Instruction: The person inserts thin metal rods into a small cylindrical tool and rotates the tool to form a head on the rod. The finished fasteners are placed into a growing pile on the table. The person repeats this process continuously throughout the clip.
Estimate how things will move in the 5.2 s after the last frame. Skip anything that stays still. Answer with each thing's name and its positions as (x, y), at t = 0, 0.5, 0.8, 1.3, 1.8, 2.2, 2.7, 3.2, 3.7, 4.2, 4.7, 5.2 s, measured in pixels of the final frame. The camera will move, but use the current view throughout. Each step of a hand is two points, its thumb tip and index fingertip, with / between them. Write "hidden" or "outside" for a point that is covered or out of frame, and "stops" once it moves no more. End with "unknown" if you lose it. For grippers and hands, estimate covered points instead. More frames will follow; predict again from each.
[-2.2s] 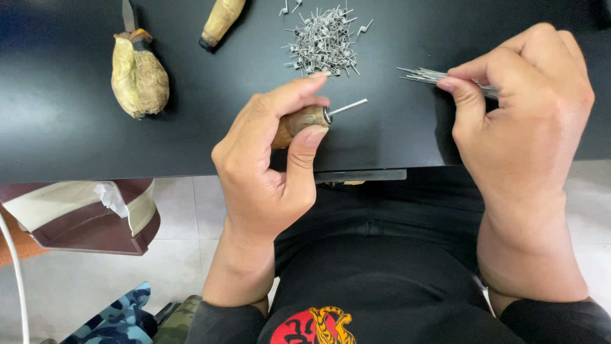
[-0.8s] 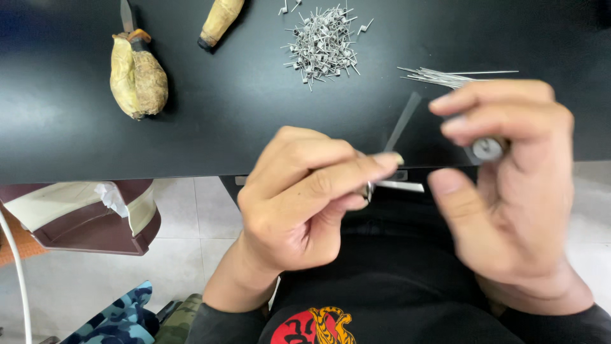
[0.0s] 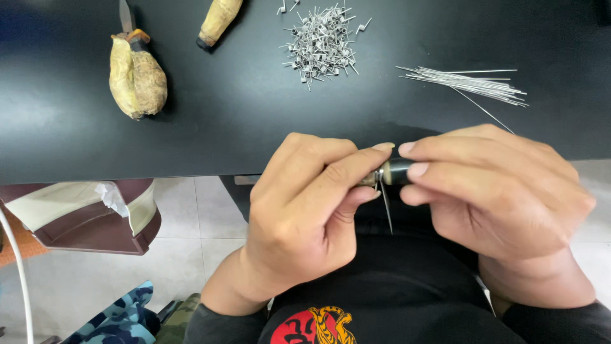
wooden-handled tool with metal pin: (363, 179) (344, 186) (360, 175) (343, 167) (342, 163) (346, 164) (359, 160) (329, 141) (299, 121) (323, 150) (347, 191) (348, 197)
black cylindrical winding tool: (403, 172) (415, 174) (401, 162) (402, 155) (405, 151) (409, 156) (406, 150) (442, 131) (476, 113) (507, 96) (497, 112) (485, 130)
bundle of thin metal rods: (463, 83) (463, 83) (463, 83) (463, 83) (463, 83) (463, 83) (463, 83) (463, 83) (447, 78) (447, 77) (459, 82) (459, 82)
thin metal rod: (387, 203) (383, 207) (377, 197) (374, 182) (373, 173) (380, 169) (384, 149) hidden hidden hidden hidden hidden
thin metal rod: hidden hidden hidden hidden hidden hidden hidden hidden hidden hidden (387, 195) (374, 211)
left hand: (368, 183)/(384, 147) (372, 161)/(398, 160) (359, 156)/(382, 144) (343, 140)/(383, 136) (341, 139)/(382, 134) (350, 144)/(391, 137) (360, 152)/(348, 184) (311, 90)/(291, 81) (306, 119)/(305, 78) (321, 157)/(350, 121) (350, 192)/(388, 150) (351, 203)/(390, 157)
right hand: (401, 181)/(417, 173) (439, 167)/(435, 190) (423, 126)/(415, 155) (399, 139)/(406, 154) (378, 178)/(412, 125) (431, 132)/(419, 185) (421, 133)/(414, 180) (449, 95)/(488, 43) (456, 63)/(464, 76) (458, 73)/(457, 85) (394, 168)/(400, 185) (417, 186)/(387, 198)

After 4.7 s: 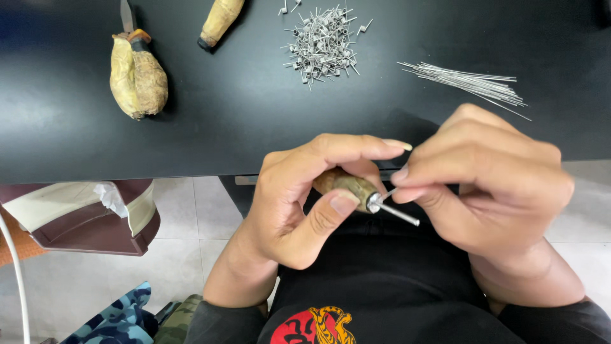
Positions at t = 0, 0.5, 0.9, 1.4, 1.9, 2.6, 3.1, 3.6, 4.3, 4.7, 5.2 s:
wooden-handled tool with metal pin: (350, 188) (352, 194) (352, 183) (348, 170) (356, 172) (357, 165) (360, 161) (357, 162) (357, 157) (334, 136) (285, 101)
black cylindrical winding tool: (498, 111) (487, 129) (476, 147) (418, 161) (399, 162) (403, 159) (400, 153) (402, 153) (402, 148) (421, 118) (449, 129)
bundle of thin metal rods: (463, 81) (463, 81) (463, 81) (463, 81) (463, 81) (463, 81) (463, 81) (463, 81) (463, 81) (463, 81) (442, 80)
thin metal rod: (390, 193) (377, 209) (392, 133) (371, 132) (381, 200) (379, 146) (381, 179) (376, 173) (379, 148) (364, 124) hidden
left hand: (354, 190)/(391, 148) (356, 200)/(393, 155) (357, 170)/(384, 154) (352, 164)/(371, 146) (358, 174)/(362, 156) (360, 154)/(352, 170) (360, 163)/(363, 150) (359, 170)/(374, 143) (358, 147)/(356, 167) (346, 137)/(337, 119) (295, 90)/(284, 75)
right hand: (396, 166)/(403, 183) (420, 184)/(389, 197) (431, 165)/(442, 132) (435, 146)/(418, 168) (408, 139)/(408, 161) (409, 168)/(404, 142) (407, 158)/(409, 134) (411, 134)/(403, 138) (419, 136)/(409, 168) (418, 116)/(392, 89) (445, 73)/(455, 82)

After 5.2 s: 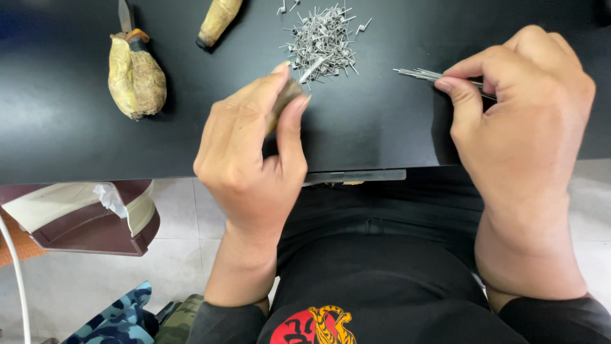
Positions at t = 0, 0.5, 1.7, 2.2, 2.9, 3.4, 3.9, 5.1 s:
wooden-handled tool with metal pin: (284, 100) (336, 159) (348, 168) (354, 173) (351, 180) (356, 169) (361, 158) (356, 157)
black cylindrical winding tool: (448, 127) (480, 140) (445, 129) (394, 169) (412, 168) (405, 159) (402, 153) (400, 145)
bundle of thin metal rods: (441, 78) (460, 81) stops
thin metal rod: hidden (414, 141) (373, 117) (380, 142) (381, 200) (377, 167) (374, 133) (377, 146)
left hand: (293, 89)/(283, 74) (332, 163)/(365, 135) (345, 166)/(373, 136) (363, 169)/(378, 153) (373, 159)/(395, 150) (357, 150)/(381, 151) (362, 158)/(359, 158) (356, 146)/(349, 177)
right hand: (444, 71)/(454, 80) (423, 113)/(429, 135) (440, 137)/(431, 120) (419, 160)/(395, 178) (436, 154)/(433, 185) (429, 156)/(427, 173) (418, 161)/(409, 146) (416, 129)/(411, 173)

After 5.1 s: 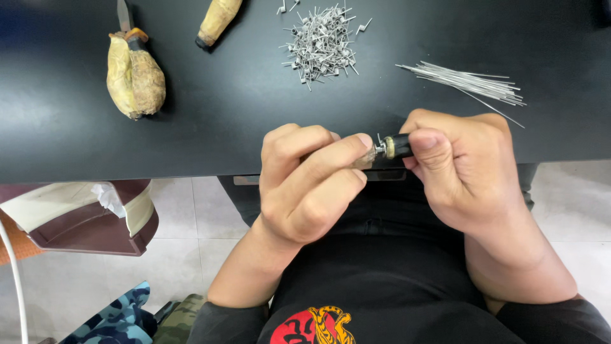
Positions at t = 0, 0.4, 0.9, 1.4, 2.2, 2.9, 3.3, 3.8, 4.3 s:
wooden-handled tool with metal pin: (358, 158) (328, 125) (271, 108) (352, 179) (352, 170) (356, 171) (360, 170) (359, 159) (359, 163)
black cylindrical winding tool: (402, 145) (444, 114) (454, 138) (468, 169) (473, 129) (391, 167) (405, 164) (400, 154) (402, 152)
bundle of thin metal rods: (461, 81) (461, 81) (438, 80) (460, 85) stops
thin metal rod: (379, 146) (351, 109) hidden hidden hidden hidden hidden hidden hidden
thin metal rod: hidden hidden hidden (401, 184) (383, 115) (372, 172) (376, 129) (386, 188) (380, 183)
left hand: (358, 146)/(351, 177) (340, 122)/(337, 112) (273, 103)/(278, 67) (352, 180)/(392, 130) (355, 163)/(379, 137) (362, 172)/(376, 145) (364, 165)/(362, 177) (361, 160)/(364, 157) (359, 159)/(376, 144)
right hand: (419, 130)/(412, 173) (433, 123)/(428, 111) (446, 70)/(455, 88) (408, 157)/(412, 171) (452, 143)/(450, 113) (401, 158)/(399, 164) (415, 180)/(402, 147) (400, 166)/(413, 135) (416, 149)/(417, 138)

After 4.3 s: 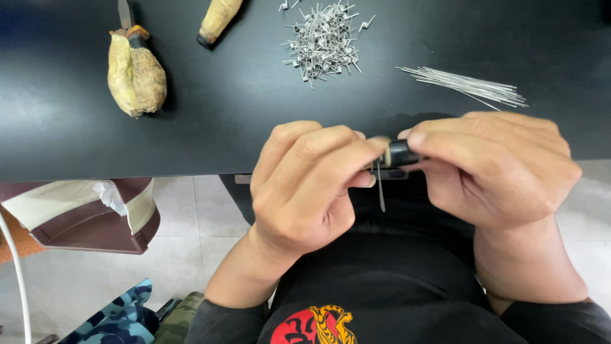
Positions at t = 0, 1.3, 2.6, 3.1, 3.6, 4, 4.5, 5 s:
wooden-handled tool with metal pin: (359, 163) (360, 159) (284, 85) (317, 134) (355, 183) (357, 184) (344, 156) (361, 172)
black cylindrical winding tool: (403, 153) (406, 146) (498, 99) (492, 135) (469, 137) (451, 139) (430, 141) (399, 164)
bundle of thin metal rods: (464, 84) (464, 84) (449, 80) (461, 85) stops
thin metal rod: (380, 183) (385, 146) hidden hidden hidden hidden hidden hidden
thin metal rod: hidden hidden hidden (407, 137) (399, 172) (387, 191) (364, 110) (383, 202)
left hand: (359, 160)/(377, 144) (359, 147)/(351, 179) (296, 85)/(285, 81) (322, 130)/(343, 96) (357, 187)/(397, 142) (365, 196)/(394, 151) (345, 156)/(370, 121) (366, 174)/(382, 139)
right hand: (417, 150)/(418, 139) (425, 137)/(410, 171) (444, 61)/(452, 73) (415, 121)/(425, 121) (396, 160)/(390, 187) (425, 165)/(397, 182) (415, 137)/(428, 132) (402, 176)/(414, 158)

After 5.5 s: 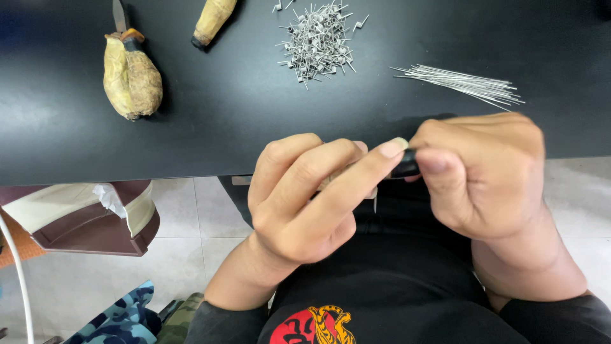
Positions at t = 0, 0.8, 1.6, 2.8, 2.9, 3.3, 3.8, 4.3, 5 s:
wooden-handled tool with metal pin: (339, 179) (339, 161) (341, 161) (280, 101) (283, 102) (335, 159) (350, 182) (339, 167) (344, 176)
black cylindrical winding tool: (407, 163) (396, 152) (403, 148) hidden hidden (483, 116) (466, 119) (446, 122) (381, 169)
bundle of thin metal rods: (458, 83) (458, 83) (458, 83) (440, 82) (440, 80) (431, 76) stops
thin metal rod: (375, 196) (368, 172) (374, 162) hidden hidden hidden hidden hidden hidden
thin metal rod: hidden hidden hidden hidden hidden (412, 109) (383, 189) (363, 110) (365, 138)
left hand: (366, 154)/(391, 145) (335, 133)/(377, 129) (335, 135)/(384, 123) (300, 88)/(284, 86) (288, 94)/(282, 77) (337, 165)/(367, 117) (358, 186)/(389, 134) (338, 161)/(364, 131) (345, 181)/(363, 150)
right hand: (430, 154)/(425, 181) (412, 121)/(405, 146) (424, 119)/(429, 185) (435, 75)/(450, 80) (439, 68)/(452, 84) (429, 90)/(425, 98) (408, 154)/(387, 180) (439, 132)/(432, 114) (383, 157)/(388, 169)

